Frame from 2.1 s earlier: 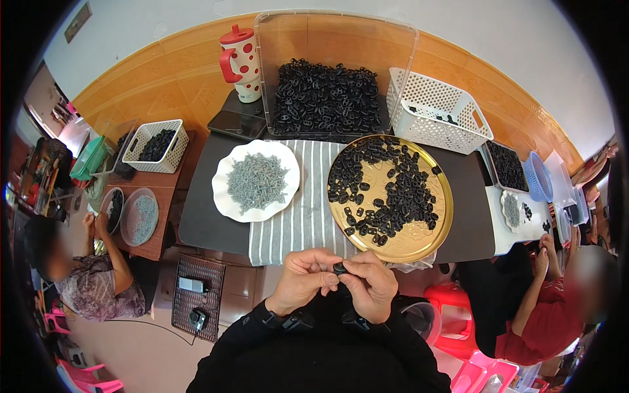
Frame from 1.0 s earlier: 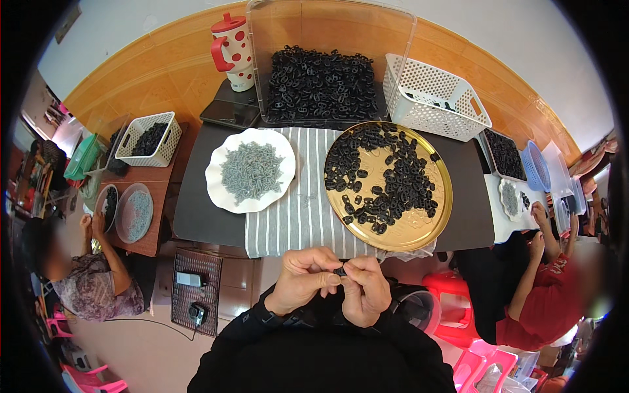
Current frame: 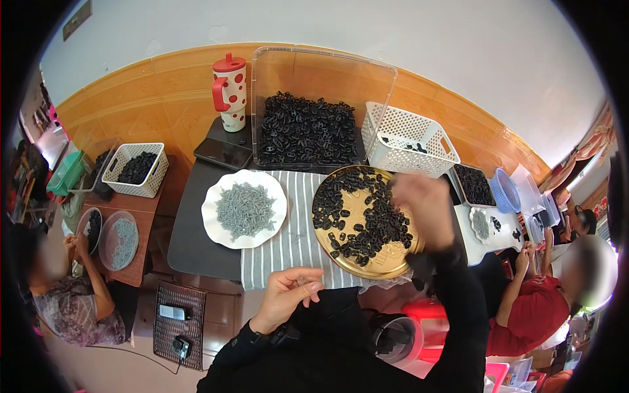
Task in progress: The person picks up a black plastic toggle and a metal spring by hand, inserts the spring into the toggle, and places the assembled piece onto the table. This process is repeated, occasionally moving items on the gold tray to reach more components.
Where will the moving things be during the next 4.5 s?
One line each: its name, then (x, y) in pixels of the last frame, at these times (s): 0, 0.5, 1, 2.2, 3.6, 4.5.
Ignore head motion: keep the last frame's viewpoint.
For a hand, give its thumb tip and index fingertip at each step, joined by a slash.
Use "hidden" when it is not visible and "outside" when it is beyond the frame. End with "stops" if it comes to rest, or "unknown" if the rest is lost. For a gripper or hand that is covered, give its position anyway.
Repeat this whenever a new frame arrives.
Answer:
black oval toggle shell: hidden hidden hidden (363, 252) (364, 279) (343, 281)
left hand: (318, 285)/(324, 271) (313, 283)/(320, 274) (307, 286)/(313, 277) (336, 290)/(340, 282) (356, 279)/(365, 270) (334, 280)/(340, 272)
right hand: (402, 190)/(399, 183) (292, 225)/(283, 214) (283, 217)/(277, 215) (371, 253)/(368, 251) (371, 277)/(362, 258) (350, 275)/(345, 270)

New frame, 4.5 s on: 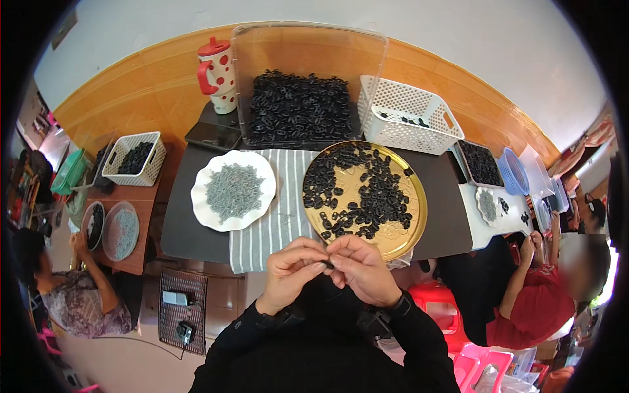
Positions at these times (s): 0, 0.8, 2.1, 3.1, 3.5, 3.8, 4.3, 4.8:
black oval toggle shell: (328, 264) (294, 240) stops
left hand: (319, 264)/(325, 255) (293, 243)/(294, 234) (346, 245)/(350, 237) (331, 253)/(337, 240) stops
right hand: (336, 258)/(331, 252) (375, 246)/(377, 244) (381, 246)/(379, 242) (345, 252)/(348, 245) stops

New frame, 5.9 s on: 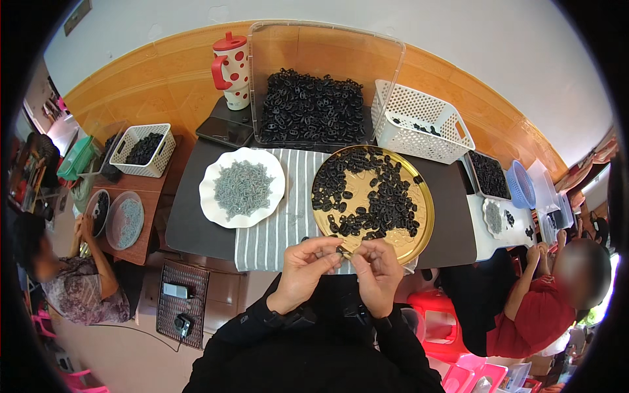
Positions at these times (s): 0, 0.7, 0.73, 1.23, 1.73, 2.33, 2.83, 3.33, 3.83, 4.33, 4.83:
small black toggle plunger: (341, 250) (342, 252) (343, 251) (345, 252) hidden hidden hidden hidden (313, 243) (316, 240) (318, 238)
left hand: (336, 256)/(341, 242) (334, 248)/(340, 243) (334, 247)/(340, 242) (339, 247)/(342, 242) (337, 248)/(337, 241) (321, 238)/(324, 236) (320, 231)/(320, 228) (322, 235)/(322, 232) (325, 237)/(325, 238) (316, 231)/(315, 227) (324, 231)/(322, 229)
right hand: (354, 257)/(359, 250) (350, 254)/(350, 244) (351, 253)/(350, 240) (352, 249)/(350, 246) (348, 249)/(347, 246) (335, 247)/(339, 249) (334, 237)/(337, 237) (334, 237)/(337, 236) (331, 237)/(333, 236) (333, 241)/(337, 235) (335, 241)/(342, 238)

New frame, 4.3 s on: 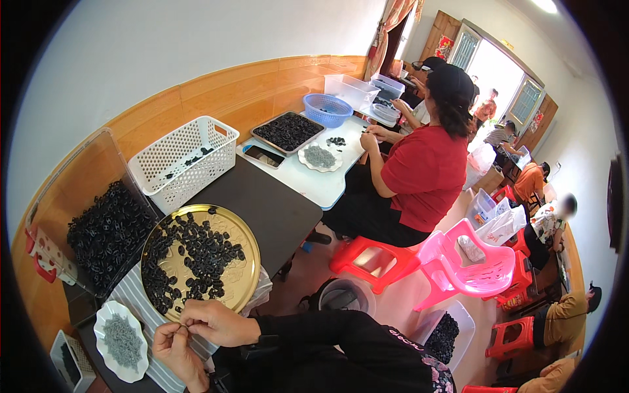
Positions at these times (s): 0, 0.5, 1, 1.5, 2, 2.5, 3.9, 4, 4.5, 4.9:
small black toggle plunger: (185, 337) (185, 334) (185, 330) (201, 325) (203, 327) (207, 327) (186, 344) (189, 343) (205, 335) (207, 342)
left hand: (182, 328)/(177, 328) (186, 324)/(182, 324) (189, 331)/(181, 327) (200, 325)/(191, 317) (199, 326)/(192, 319) (200, 328)/(192, 320) (186, 350)/(179, 342) (188, 350)/(182, 343) (187, 351)/(180, 346) (191, 346)/(181, 340)
right hand: (191, 328)/(187, 323) (194, 326)/(193, 320) (194, 326)/(188, 323) (210, 324)/(198, 320) (208, 322)/(199, 320) (211, 321)/(208, 321) (191, 345)/(191, 344) (194, 343)/(195, 344) (211, 334)/(211, 334) (212, 339)/(215, 340)

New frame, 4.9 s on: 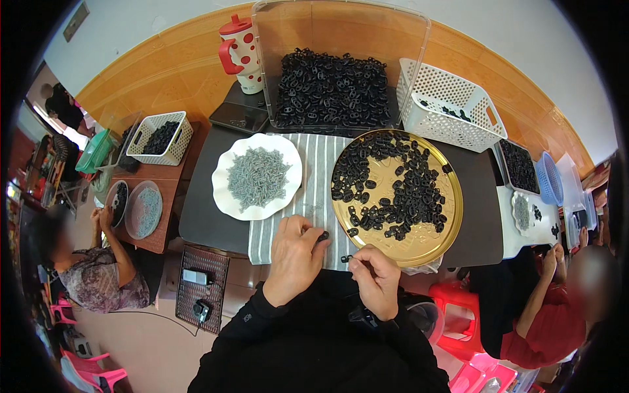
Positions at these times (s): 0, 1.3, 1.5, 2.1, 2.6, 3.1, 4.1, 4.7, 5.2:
black oval toggle shell: (322, 237) (332, 242) (333, 242) (332, 241) (333, 244) (337, 248) stops
left hand: (323, 243)/(321, 230) (323, 243)/(329, 235) (323, 244)/(329, 236) (322, 242)/(327, 235) (325, 244)/(329, 237) (329, 250)/(332, 241) (328, 251)/(331, 242) (334, 257)/(335, 244) (335, 262)/(334, 248)
right hand: (353, 261)/(354, 264) (343, 257)/(341, 260) stops

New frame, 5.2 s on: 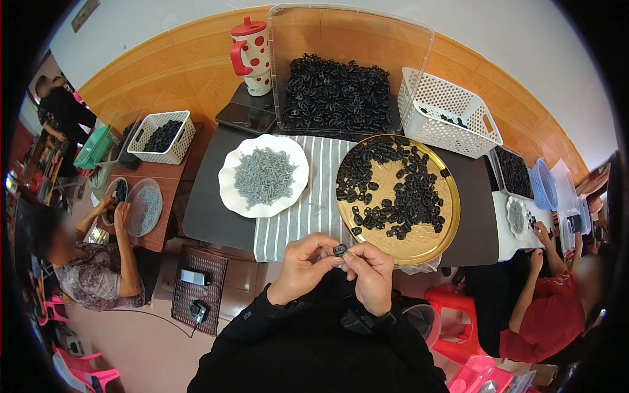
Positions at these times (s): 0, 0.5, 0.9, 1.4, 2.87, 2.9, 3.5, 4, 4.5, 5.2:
black oval toggle shell: (339, 250) (337, 251) (340, 259) (346, 271) hidden hidden hidden hidden hidden hidden
small black toggle plunger: (340, 252) (338, 253) (340, 260) (346, 272) hidden hidden hidden hidden hidden hidden
black oval toggle shell: hidden hidden hidden hidden hidden hidden (369, 200) (370, 218) (339, 236) hidden
left hand: (339, 260)/(338, 246) (336, 259)/(336, 247) (338, 266)/(340, 254) (344, 276)/(343, 264) (330, 264)/(334, 253) (329, 262)/(333, 251) (329, 259)/(333, 249) (339, 251)/(344, 239) (338, 239)/(344, 224) (324, 236)/(329, 225)
right hand: (348, 254)/(344, 256) (345, 255)/(344, 253) (343, 263)/(345, 251) (347, 273)/(350, 262) (429, 150)/(423, 147) (415, 164)/(410, 160) (378, 196)/(381, 195) (375, 213)/(373, 210) (383, 229)/(384, 226) (373, 245)/(372, 237)

